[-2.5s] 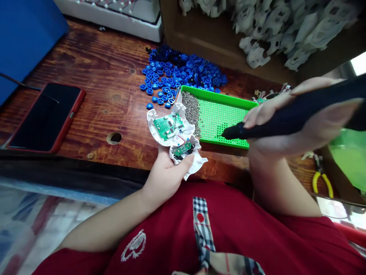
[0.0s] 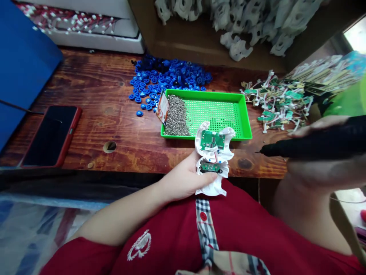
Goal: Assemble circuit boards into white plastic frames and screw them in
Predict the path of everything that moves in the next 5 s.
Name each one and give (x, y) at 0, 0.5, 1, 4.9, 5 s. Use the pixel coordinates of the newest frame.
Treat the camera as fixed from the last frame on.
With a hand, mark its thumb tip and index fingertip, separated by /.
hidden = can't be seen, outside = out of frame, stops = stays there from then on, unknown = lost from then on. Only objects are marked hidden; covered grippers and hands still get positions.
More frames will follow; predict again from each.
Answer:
white plastic frame with two circuit boards: (213, 157) (251, 175) (273, 173) hidden hidden
left hand: (222, 176)/(220, 156) (251, 193)/(254, 161) (257, 194)/(275, 165) unknown

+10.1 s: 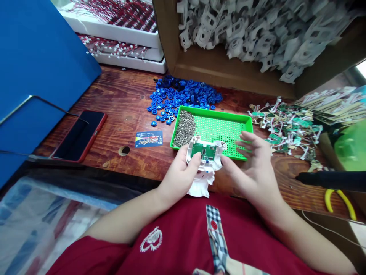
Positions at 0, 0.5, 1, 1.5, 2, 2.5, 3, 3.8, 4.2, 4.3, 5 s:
white plastic frame: (203, 166) (203, 163) (204, 167) (205, 172) (206, 170) (197, 160) (186, 143) (183, 136) (189, 139) (190, 139) (193, 139)
rectangular green circuit board: (204, 152) (206, 149) (209, 158) (207, 157) (209, 158) (198, 146) (181, 126) (177, 120) (184, 123) (184, 123) (191, 123)
left hand: (202, 153)/(202, 146) (201, 152)/(201, 144) (212, 171)/(204, 153) (212, 172)/(203, 154) (207, 163)/(201, 149) (198, 154)/(192, 140) (184, 142)/(187, 130) (191, 150)/(180, 126) (197, 154)/(186, 126) (199, 156)/(187, 124) (200, 149)/(195, 131)
right hand: (222, 162)/(231, 139) (217, 165)/(225, 146) (218, 170)/(217, 166) (213, 170)/(212, 167) (225, 160)/(222, 153) (206, 150)/(210, 146) (212, 106)/(214, 106) (212, 108)/(212, 109) (200, 153)/(194, 149) (199, 156)/(194, 152) (238, 133)/(235, 124)

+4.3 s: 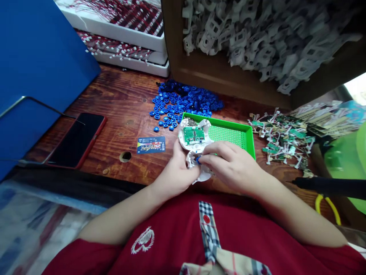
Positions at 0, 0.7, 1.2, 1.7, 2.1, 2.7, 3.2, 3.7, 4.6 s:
white plastic frame: (196, 149) (199, 148) (208, 150) (211, 152) (217, 151) (220, 148) stops
rectangular green circuit board: (194, 135) (200, 135) (214, 136) (218, 139) (223, 140) (219, 141) stops
blue plastic button: (198, 160) (198, 155) (206, 155) (209, 159) (215, 156) (217, 155) stops
small wired circuit board: hidden hidden hidden hidden (264, 123) (233, 164) (229, 169) (227, 177) (217, 135)
left hand: (207, 167)/(194, 134) (207, 159)/(201, 141) (218, 162)/(211, 145) (221, 165)/(215, 147) (224, 155)/(223, 151) (224, 171)/(233, 158) (215, 176)/(225, 164) (215, 185)/(221, 178) (223, 172)/(202, 154)
right hand: (207, 167)/(201, 163) (244, 146)/(242, 137) (252, 125)/(251, 124) (259, 128)/(255, 128) (265, 125)/(264, 124) (237, 171)/(237, 165) (240, 173)/(239, 165) (237, 178)/(232, 176) (223, 139)/(221, 133)

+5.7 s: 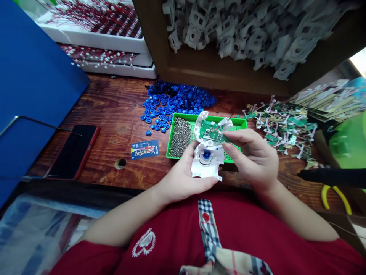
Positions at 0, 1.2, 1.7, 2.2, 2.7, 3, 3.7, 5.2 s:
white plastic frame: (209, 147) (202, 134) (211, 136) stops
rectangular green circuit board: (208, 130) (200, 122) (209, 129) stops
blue plastic button: (206, 154) (201, 142) (208, 144) stops
small wired circuit board: (217, 134) (238, 123) (246, 121) (236, 129) (234, 129) (237, 121) (226, 138) (214, 145)
small black plastic piece: hidden hidden hidden hidden (153, 85) (185, 123) (212, 145) (208, 145)
left hand: (220, 180)/(205, 141) (217, 157)/(206, 135) (212, 164)/(204, 143) (154, 90)/(151, 86) (154, 89)/(150, 88) (183, 127)/(188, 122) (217, 153)/(216, 143) (211, 148)/(214, 140)
right hand: (225, 148)/(225, 137) (243, 135)/(247, 125) (245, 135)/(251, 125) (235, 140)/(240, 130) (235, 138)/(239, 129) (237, 133)/(241, 124) (230, 150)/(233, 138) (219, 156)/(218, 148)

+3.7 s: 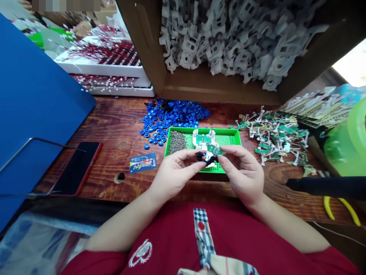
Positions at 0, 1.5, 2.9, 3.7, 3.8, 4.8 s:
small wired circuit board: (215, 150) (205, 158) (214, 137) (205, 152) (205, 154) (198, 156)
small black plastic piece: (202, 157) (200, 158) (215, 142) (206, 157) (206, 158) (200, 161)
left hand: (208, 165)/(207, 156) (202, 161)/(205, 153) (197, 166)/(192, 156) (210, 168)/(198, 156) (210, 167)/(199, 153) (202, 159)/(197, 148)
right hand: (220, 162)/(220, 151) (211, 168)/(209, 160) (214, 150)/(216, 137) (210, 161)/(209, 151) (209, 161)/(208, 152) (207, 168)/(202, 155)

